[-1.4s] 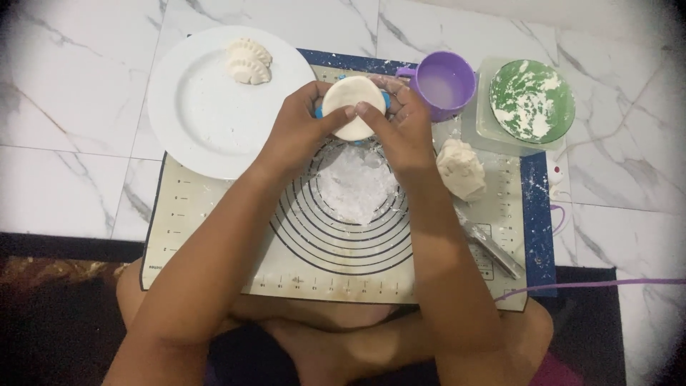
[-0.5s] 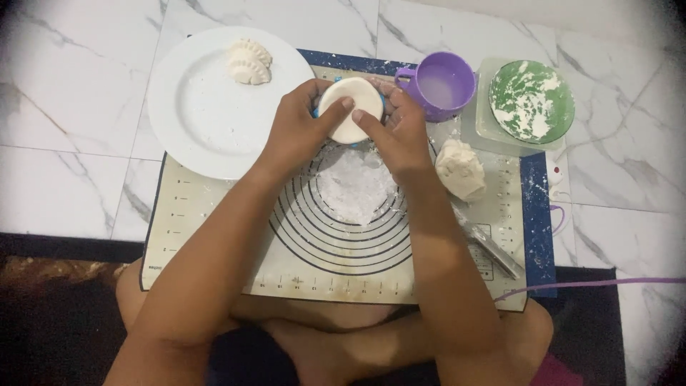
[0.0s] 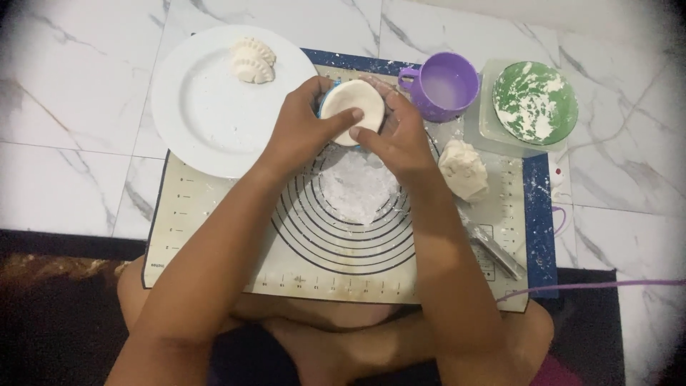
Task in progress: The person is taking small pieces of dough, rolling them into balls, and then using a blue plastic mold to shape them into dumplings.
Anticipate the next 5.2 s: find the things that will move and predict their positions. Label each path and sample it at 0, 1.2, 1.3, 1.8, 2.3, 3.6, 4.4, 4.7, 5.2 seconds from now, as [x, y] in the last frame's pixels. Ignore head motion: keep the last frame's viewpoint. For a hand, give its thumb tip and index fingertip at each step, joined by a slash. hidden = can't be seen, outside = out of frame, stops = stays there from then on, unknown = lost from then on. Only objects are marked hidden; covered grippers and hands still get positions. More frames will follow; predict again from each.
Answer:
blue plastic dumpling mold: [349, 110] [342, 100] [338, 100] [348, 99] [341, 104] [353, 114] stops
white dough dumpling wrapper: [353, 112] [365, 100] [360, 99] [364, 89] [345, 100] [347, 110] [348, 109] [351, 111] [354, 109]
left hand: [357, 109]/[342, 90] [342, 106]/[355, 83] [336, 102]/[351, 83] [355, 110]/[353, 83] [344, 123]/[345, 83] [359, 131]/[356, 104] [358, 130]/[354, 105] [358, 129]/[360, 103] [359, 128]/[361, 102]
right hand: [346, 132]/[364, 84] [370, 116]/[374, 78] [366, 121]/[367, 85] [354, 114]/[372, 82] [368, 132]/[376, 64] [369, 102]/[371, 89] [365, 95]/[361, 90] [362, 92]/[362, 87] [373, 97]/[363, 91]

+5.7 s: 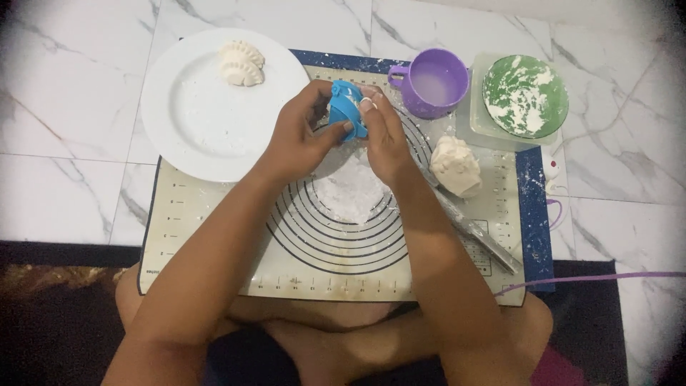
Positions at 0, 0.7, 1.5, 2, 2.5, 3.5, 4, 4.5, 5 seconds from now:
blue plastic dumpling mold: [346, 108] [328, 92] [295, 71] [299, 71] [301, 72] [300, 72] [302, 73] [299, 72] [296, 71]
white dough dumpling wrapper: [347, 105] [330, 86] [297, 63] [300, 64] [302, 65] [301, 64] [303, 65] [300, 64] [297, 63]
small scrap of white dough: [368, 103] [350, 121] [379, 132] [356, 129] [349, 127] [367, 127] [382, 132] [380, 128] [393, 132]
left hand: [348, 126]/[348, 101] [335, 110]/[325, 79] [294, 79]/[291, 62] stops
right hand: [368, 96]/[354, 89] [359, 109]/[345, 88] [397, 85]/[389, 117] [359, 117]/[345, 107] [349, 132]/[341, 112] [365, 105]/[358, 104] [387, 87]/[382, 114] [395, 91]/[374, 97] [415, 83]/[400, 113]

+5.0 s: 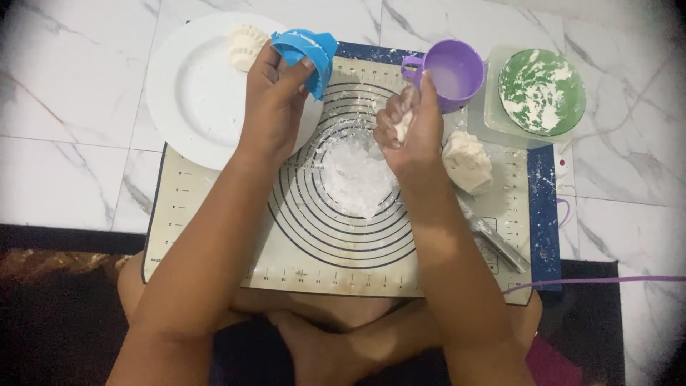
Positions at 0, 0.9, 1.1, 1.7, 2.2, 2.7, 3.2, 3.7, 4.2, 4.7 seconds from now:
small scrap of white dough: [404, 125] [406, 122] [439, 113] [391, 108] [389, 111] [384, 118] [383, 117] [379, 111] [378, 123] [381, 136]
right hand: [429, 75]/[412, 106] [431, 74]/[416, 95] [485, 69]/[454, 115] [387, 120]/[385, 92] [387, 124]/[379, 97] [383, 132]/[378, 107] [378, 131]/[379, 105] [377, 124]/[379, 100] [376, 133]/[374, 113] [385, 148]/[377, 132]

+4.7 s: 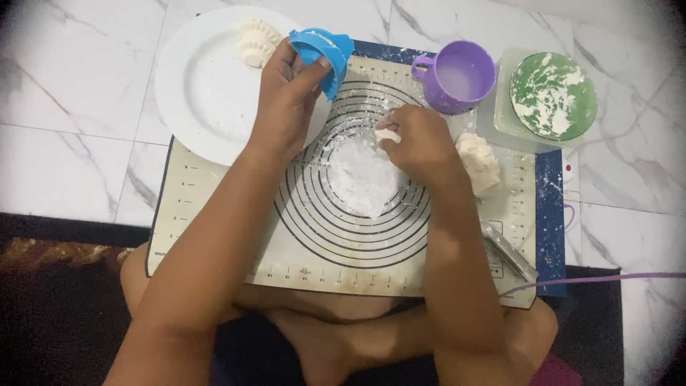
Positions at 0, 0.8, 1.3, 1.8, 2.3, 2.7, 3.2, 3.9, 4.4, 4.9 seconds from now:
blue plastic dumpling mold: [325, 58] [319, 53] [320, 57] [318, 55] [335, 74] [348, 80] [376, 76] [369, 77] [369, 85] [358, 70]
white dough dumpling wrapper: [326, 49] [320, 44] [321, 49] [319, 48] [339, 73] [354, 79] [376, 75] [382, 76] [390, 86] [392, 83]
small scrap of white dough: [387, 135] [409, 103] [410, 120] [409, 127] [384, 128] [365, 129] stops
left hand: [325, 65]/[323, 45] [320, 60]/[318, 43] [320, 64]/[318, 47] [320, 62]/[316, 46] [321, 79]/[341, 58] [339, 93]/[358, 52] [374, 101]/[364, 90] [338, 71]/[352, 68] [360, 103]/[362, 93] [344, 79]/[345, 75]
right hand: [391, 147]/[382, 131] [423, 78]/[399, 72] [429, 73]/[410, 106] [443, 70]/[420, 108] [374, 123]/[364, 102] [375, 98]/[371, 76] [377, 96]/[387, 89] [412, 79]/[400, 67] [376, 95]/[398, 71] [398, 87]/[404, 69]

